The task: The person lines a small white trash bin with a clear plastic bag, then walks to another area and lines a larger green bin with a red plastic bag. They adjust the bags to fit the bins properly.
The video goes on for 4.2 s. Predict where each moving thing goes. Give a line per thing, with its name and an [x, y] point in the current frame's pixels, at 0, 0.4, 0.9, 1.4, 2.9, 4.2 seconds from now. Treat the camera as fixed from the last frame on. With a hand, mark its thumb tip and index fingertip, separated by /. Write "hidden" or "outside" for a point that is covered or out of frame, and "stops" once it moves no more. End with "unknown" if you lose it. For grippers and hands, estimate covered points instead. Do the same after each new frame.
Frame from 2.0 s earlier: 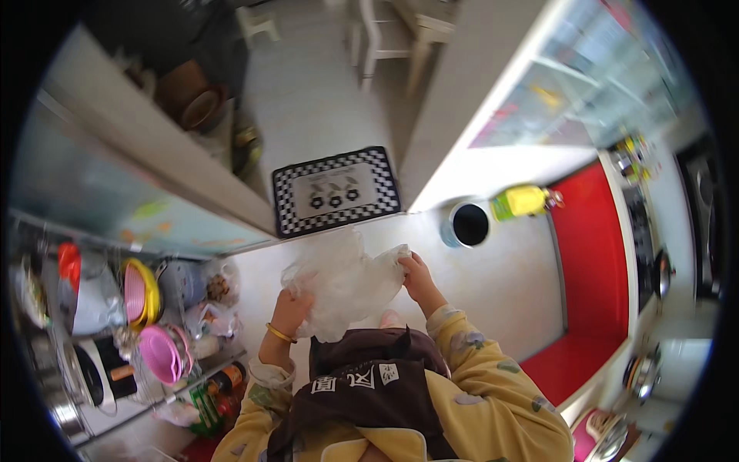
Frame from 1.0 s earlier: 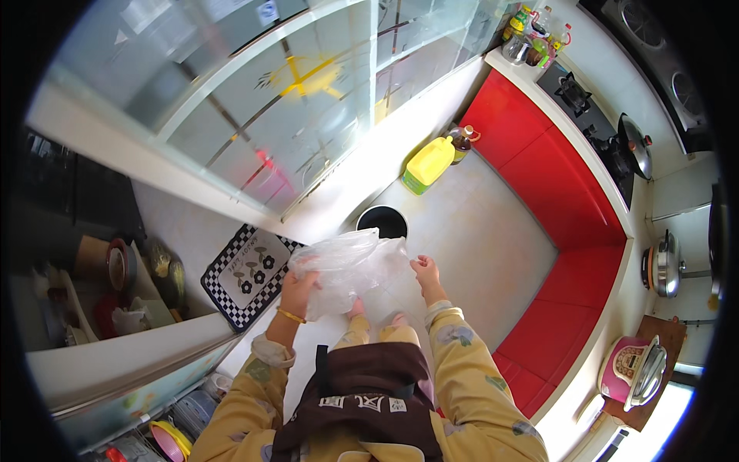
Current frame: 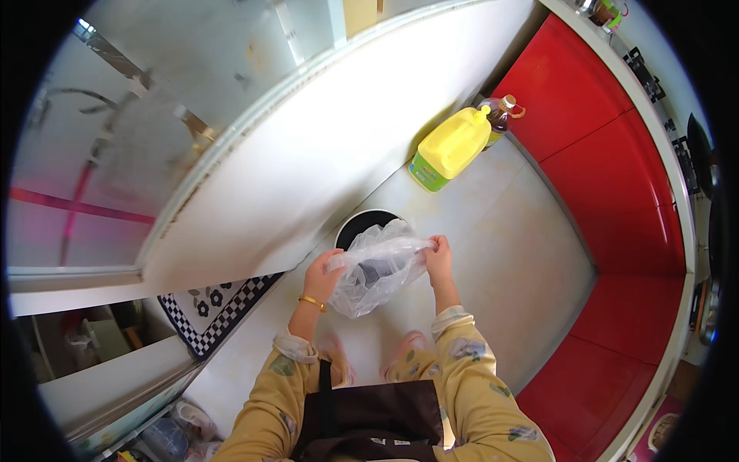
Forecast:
clear plastic bag: [375, 268] [371, 255] [367, 244] [348, 243] [354, 263] [374, 244]
left hand: [343, 267]/[342, 251] [347, 242]/[348, 239] [368, 257]/[361, 230] [343, 241]/[338, 223] [351, 254]/[352, 241] [342, 233]/[338, 228]
right hand: [425, 246]/[426, 241] [404, 235]/[404, 232] [376, 237]/[368, 231] [382, 249]/[393, 228] [400, 228]/[401, 221] [403, 227]/[420, 208]

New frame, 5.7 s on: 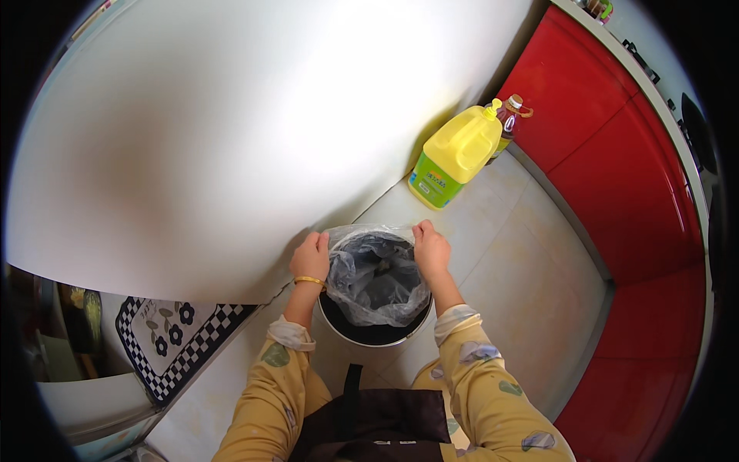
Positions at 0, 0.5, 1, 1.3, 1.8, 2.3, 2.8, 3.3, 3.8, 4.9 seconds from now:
clear plastic bag: [374, 275] [374, 280] [377, 290] [376, 276] [375, 267] [375, 268] [377, 259] [369, 252] [373, 252] [382, 283]
small white trash bin with dark interior: [375, 289] [376, 292] [377, 298] [377, 282] [374, 278] [373, 280] [377, 262] [369, 253] [373, 253] [379, 288]
left hand: [328, 234]/[319, 246] [320, 252]/[317, 251] [335, 264]/[328, 262] [328, 261]/[320, 264] [321, 261]/[315, 260] [369, 310]/[367, 294] [367, 315]/[366, 315] [361, 317]/[367, 313] [360, 314]/[363, 310] [376, 304]/[382, 299]
right hand: [415, 229]/[420, 233] [410, 246]/[412, 249] [416, 257]/[413, 256] [427, 249]/[424, 243] [425, 260]/[425, 265] [433, 290]/[422, 279] [428, 299]/[426, 285] [414, 298]/[416, 298] [414, 300]/[415, 301] [385, 348]/[380, 340]

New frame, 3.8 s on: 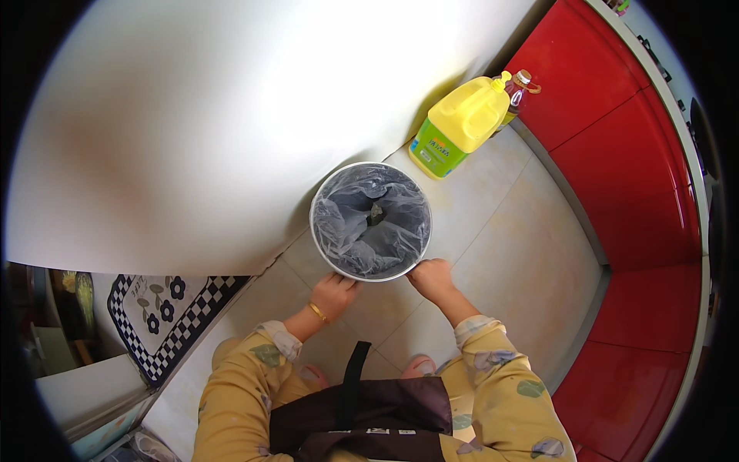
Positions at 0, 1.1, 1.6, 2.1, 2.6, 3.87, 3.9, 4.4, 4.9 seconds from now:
clear plastic bag: [371, 221] [381, 253] [379, 253] [378, 248] [378, 251] [378, 258] stops
small white trash bin with dark interior: [371, 222] [378, 259] [376, 266] stops
left hand: [356, 286]/[360, 281] [374, 275]/[381, 271] [357, 289]/[341, 270] [370, 299]/[380, 271] [362, 279]/[359, 277] [353, 296]/[357, 280] [352, 296]/[356, 281] [355, 291]/[351, 269] [359, 290]/[356, 270]
right hand: [412, 272]/[413, 274] [383, 323]/[377, 314] [395, 300]/[397, 297] [382, 267]/[378, 256] [375, 293]/[373, 282] [390, 298]/[387, 294] [390, 304]/[389, 301] [384, 298]/[380, 293] [384, 272]/[393, 267]

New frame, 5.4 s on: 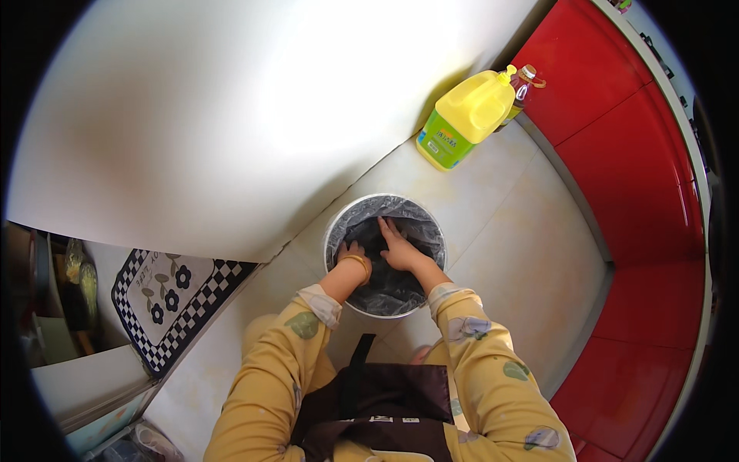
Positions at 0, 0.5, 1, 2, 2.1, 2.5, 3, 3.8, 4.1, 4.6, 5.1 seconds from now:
clear plastic bag: [381, 252] [385, 248] [386, 255] [394, 197] stops
small white trash bin with dark interior: [385, 255] [385, 255] [386, 256] [394, 197] stops
left hand: [366, 283]/[364, 262] [361, 278]/[363, 264] [350, 245]/[343, 225] [352, 224]/[346, 197] [349, 222]/[342, 196] [381, 233]/[375, 221] [380, 225]/[374, 220] [373, 239]/[368, 204] [380, 288]/[386, 252] [216, 328]/[207, 257] unknown
right hand: [384, 252]/[381, 216] [397, 287]/[394, 281] [422, 228]/[435, 223] [439, 220]/[441, 230] [440, 217]/[447, 226] [409, 224]/[419, 227] [413, 218]/[418, 220] [413, 251]/[419, 235] [399, 298]/[408, 268] [513, 350]/[519, 318] unknown

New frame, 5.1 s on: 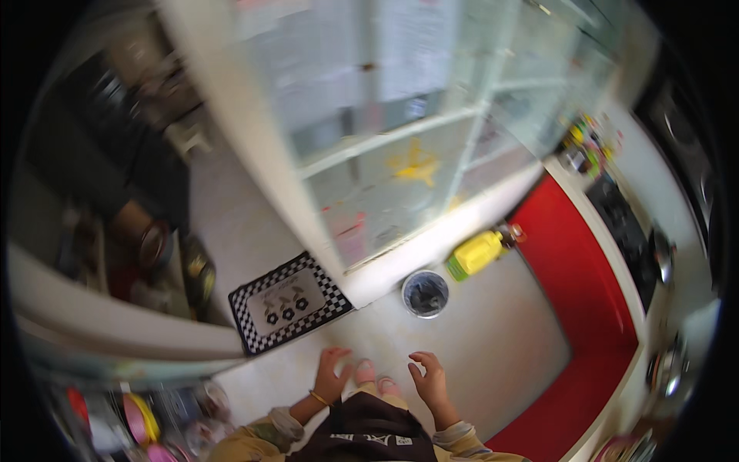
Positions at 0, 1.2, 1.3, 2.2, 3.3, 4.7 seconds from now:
red plastic bag: [77, 403] [77, 403] [77, 403] [77, 403] [104, 417] [203, 335]
left hand: [349, 367]/[348, 352] outside outside outside [116, 454]/[120, 443] [161, 340]/[160, 336]
right hand: [410, 365]/[413, 357] [239, 453]/[226, 445] [221, 460]/[206, 451] [88, 411]/[71, 388] [107, 415]/[99, 405] [234, 337]/[233, 325]

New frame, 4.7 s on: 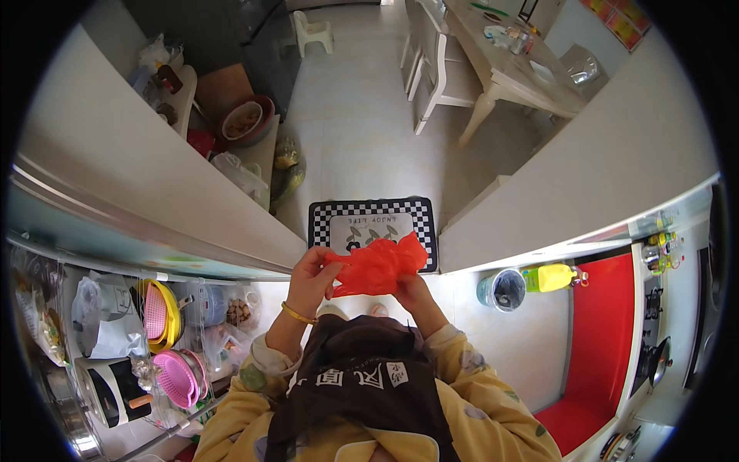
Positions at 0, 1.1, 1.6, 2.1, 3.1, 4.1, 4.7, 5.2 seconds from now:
red plastic bag: [378, 266] [328, 85] [335, 40] [330, 24] outside outside outside outside
left hand: [336, 262]/[335, 255] [314, 55]/[319, 48] [312, 11]/[313, 7] outside outside outside outside outside
right hand: [395, 274]/[391, 259] [355, 107]/[351, 108] [360, 70]/[348, 72] [366, 55]/[366, 52] outside outside outside outside

